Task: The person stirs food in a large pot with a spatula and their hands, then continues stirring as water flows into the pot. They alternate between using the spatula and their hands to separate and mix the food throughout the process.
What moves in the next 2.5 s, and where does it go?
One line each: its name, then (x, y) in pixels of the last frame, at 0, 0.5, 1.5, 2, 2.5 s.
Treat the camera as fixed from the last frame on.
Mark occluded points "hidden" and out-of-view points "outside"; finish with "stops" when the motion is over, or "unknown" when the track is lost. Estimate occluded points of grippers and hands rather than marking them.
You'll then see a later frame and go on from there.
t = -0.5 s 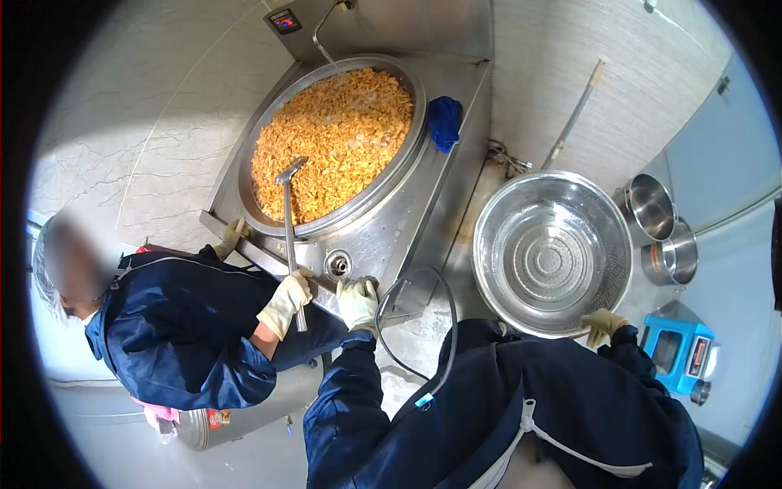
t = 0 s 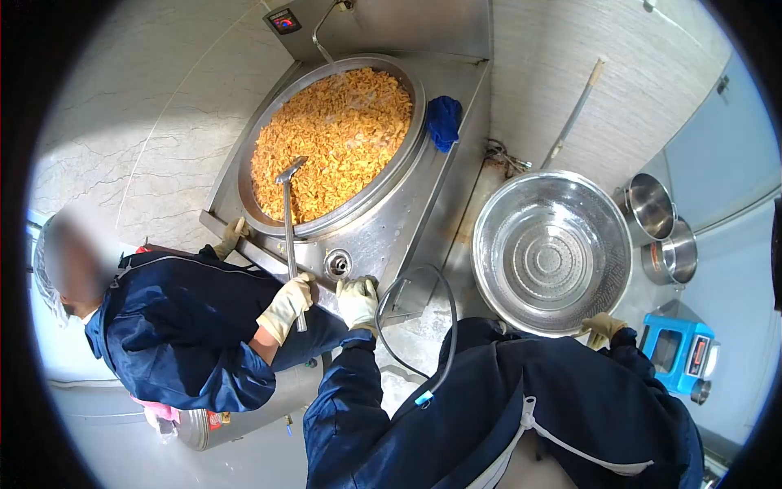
long-handled metal spatula: (290, 232) (263, 227) (250, 120) (305, 69) (311, 71)
metal swivel faucet spout: (321, 24) (321, 24) (321, 24) outside outside

